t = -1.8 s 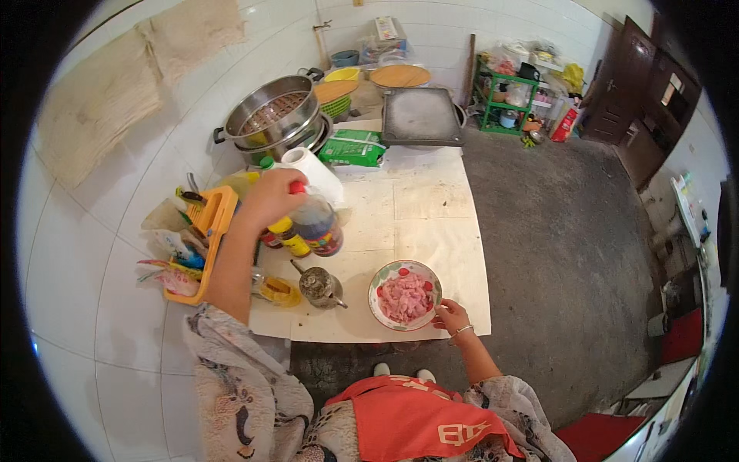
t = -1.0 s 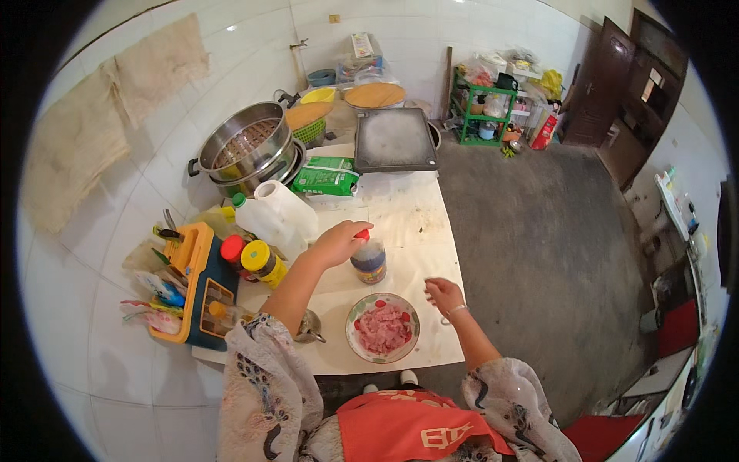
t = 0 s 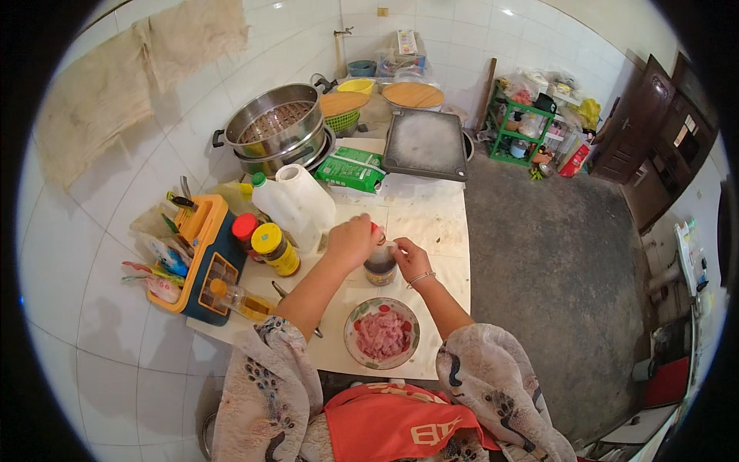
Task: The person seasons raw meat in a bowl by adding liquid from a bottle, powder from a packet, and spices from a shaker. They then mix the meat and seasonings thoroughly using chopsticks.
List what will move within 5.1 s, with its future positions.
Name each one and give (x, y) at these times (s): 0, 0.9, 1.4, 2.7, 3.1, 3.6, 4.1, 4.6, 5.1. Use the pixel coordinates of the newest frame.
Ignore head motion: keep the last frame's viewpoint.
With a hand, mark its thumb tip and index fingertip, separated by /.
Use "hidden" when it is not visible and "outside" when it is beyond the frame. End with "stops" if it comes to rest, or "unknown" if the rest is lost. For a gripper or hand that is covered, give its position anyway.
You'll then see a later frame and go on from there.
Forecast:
dark sauce bottle with red spout: (380, 261) (445, 353) (433, 386) (441, 368) (439, 367) (436, 366) (434, 363) (431, 343) (431, 329)
red bottle cap: (374, 230) hidden hidden hidden hidden hidden hidden (397, 303) (404, 287)
left hand: (378, 229)/(366, 228) (378, 372)/(386, 375) (403, 398)/(405, 402) (413, 384)/(418, 388) (409, 381)/(414, 387) unknown
right hand: (392, 250)/(393, 246) (460, 316)/(458, 318) (434, 354)/(435, 356) (428, 336)/(432, 339) (427, 333)/(431, 335) (427, 332)/(429, 334) (428, 329)/(430, 332) (439, 314)/(440, 313) (431, 297)/(433, 294)

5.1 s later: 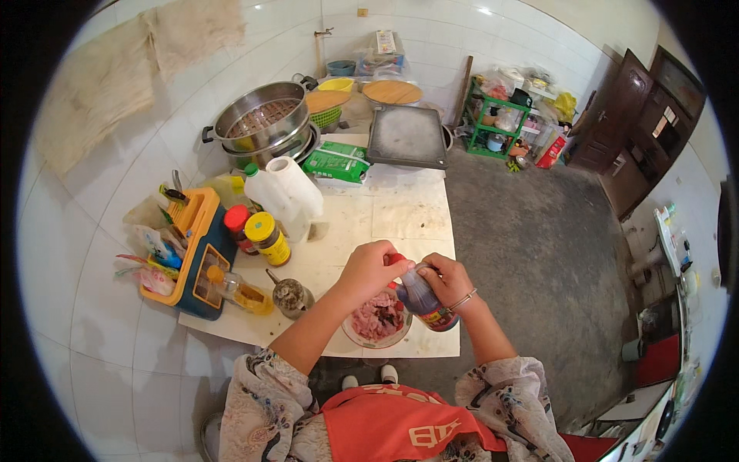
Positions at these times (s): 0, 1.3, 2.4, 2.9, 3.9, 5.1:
dark sauce bottle with red spout: (425, 300) (358, 248) (350, 247) (301, 253) (239, 258) (245, 261)
red bottle cap: (397, 260) (359, 217) (347, 223) (296, 229) (226, 239) (230, 244)
yellow and red chicken powder packet: (150, 263) (150, 263) (150, 263) (150, 263) (150, 263) (129, 253)
left hand: (407, 267)/(397, 262) (364, 226)/(362, 215) (332, 248)/(327, 230) (274, 296)/(272, 281) (191, 309)/(191, 300) (108, 235)/(108, 230)
right hand: (423, 270)/(424, 267) (369, 234)/(371, 231) (361, 234)/(363, 231) (315, 240)/(317, 236) (247, 248)/(252, 242) (303, 260)/(305, 249)

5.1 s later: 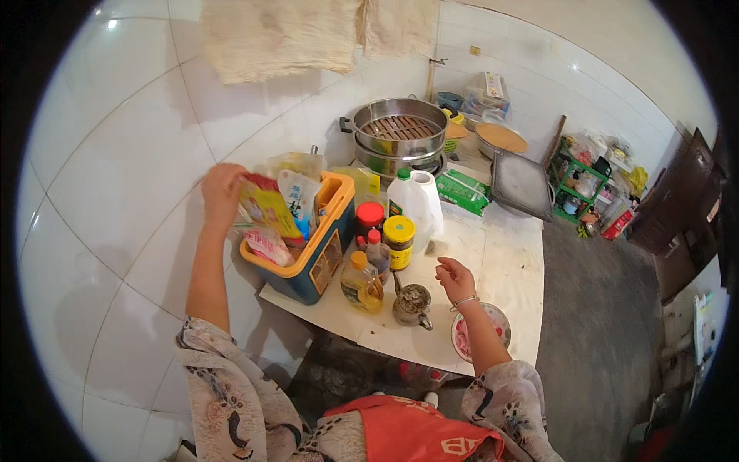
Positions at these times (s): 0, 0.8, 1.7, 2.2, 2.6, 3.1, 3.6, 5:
yellow and red chicken powder packet: (267, 206) (498, 284) (535, 346) (539, 343) (537, 343) (532, 352) (531, 343) (508, 336)
left hand: (240, 178)/(243, 174) (490, 250)/(492, 227) (432, 344)/(434, 338) (425, 348)/(426, 343) (427, 347)/(429, 343) (434, 352)/(436, 348) (435, 354)/(437, 350) (478, 341)/(478, 333)
right hand: (438, 270)/(440, 261) (515, 319)/(504, 312) (556, 362)/(557, 361) (558, 358)/(557, 358) (556, 358)/(557, 360) (553, 365)/(556, 367) (551, 358)/(553, 358) (522, 350)/(517, 348)

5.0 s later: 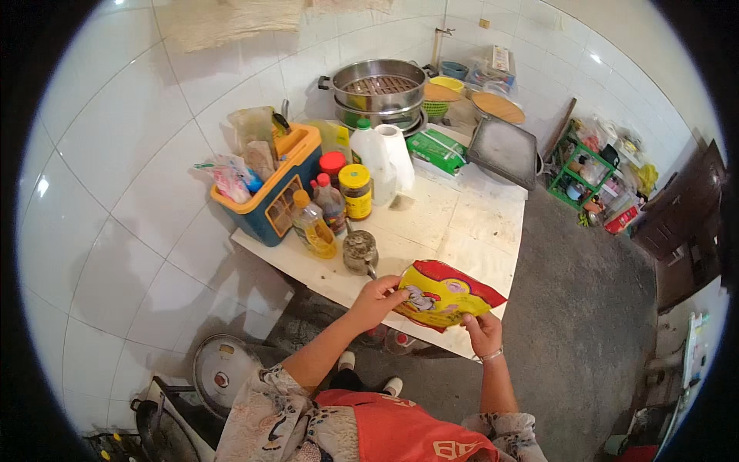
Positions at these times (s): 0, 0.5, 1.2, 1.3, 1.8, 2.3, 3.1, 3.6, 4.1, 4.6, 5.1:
yellow and red chicken powder packet: (445, 296) (386, 234) (299, 125) (297, 121) (244, 140) (249, 151) (243, 144) stops
left hand: (409, 295)/(413, 287) (270, 200)/(266, 181) (230, 164)/(238, 162) (228, 167)/(234, 163) (218, 169)/(224, 167) (220, 164)/(228, 159) (192, 226)/(190, 210) (151, 437)/(142, 431) unknown
right hand: (465, 316)/(462, 313) (416, 256)/(414, 264) (323, 143)/(322, 144) (317, 140)/(316, 143) (264, 154)/(268, 155) (267, 173)/(272, 172) (255, 187)/(260, 165) (143, 355)/(137, 349) (104, 438)/(100, 437) (97, 434)/(93, 432) (93, 428)/(91, 426)

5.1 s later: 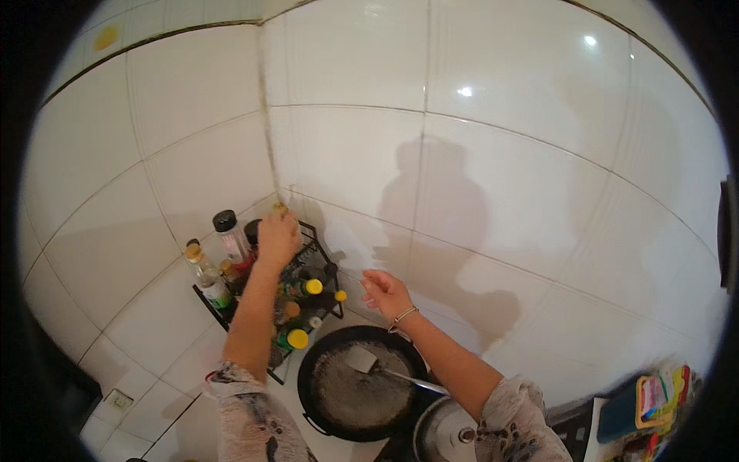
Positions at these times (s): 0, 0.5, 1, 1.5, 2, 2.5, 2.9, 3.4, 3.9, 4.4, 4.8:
spice shaker with blue label: (281, 222) (573, 437) hidden hidden hidden hidden hidden hidden hidden hidden hidden
tan spice shaker lid: (279, 209) (590, 431) hidden hidden hidden hidden hidden hidden hidden hidden hidden
left hand: (294, 230)/(293, 219) (557, 425)/(575, 406) unknown
right hand: (368, 284)/(365, 275) (577, 424)/(545, 428) unknown

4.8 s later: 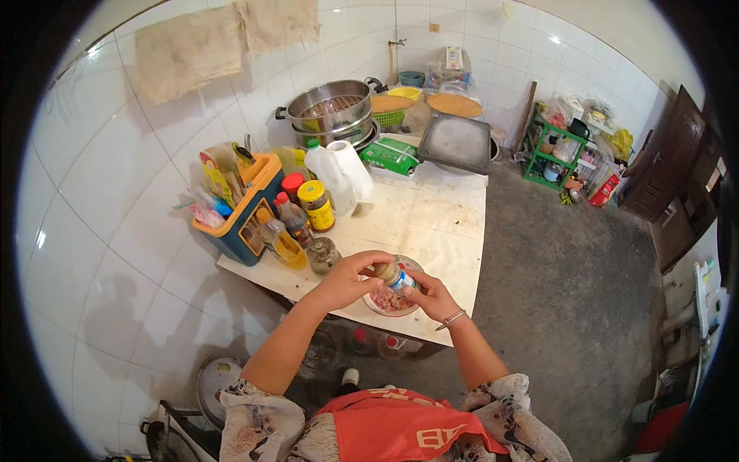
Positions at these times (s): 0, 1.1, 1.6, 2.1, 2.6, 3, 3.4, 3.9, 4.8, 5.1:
spice shaker with blue label: (398, 280) (252, 258) (263, 254) stops
tan spice shaker lid: (385, 270) (247, 253) (259, 249) stops
metal oil pot with spout: (323, 256) (323, 256) (323, 256) (323, 256) (323, 256) (323, 256) (323, 256) (323, 256) (415, 285) (405, 274)
left hand: (385, 280)/(388, 255) (251, 256)/(248, 247) (262, 259)/(258, 247) (369, 297)/(369, 291) (372, 298)/(378, 290) (372, 302)/(375, 289) (345, 299)/(351, 292) (310, 294)/(314, 289) (362, 302)/(364, 297) (367, 300)/(366, 290)
right hand: (404, 291)/(400, 274) (346, 276)/(355, 254) (424, 280)/(429, 273) (437, 293)/(441, 290) (436, 294)/(429, 293) (430, 294)/(431, 294) (390, 279)/(402, 267) (345, 277)/(349, 279) (456, 275)/(459, 271) (444, 262)/(449, 260)

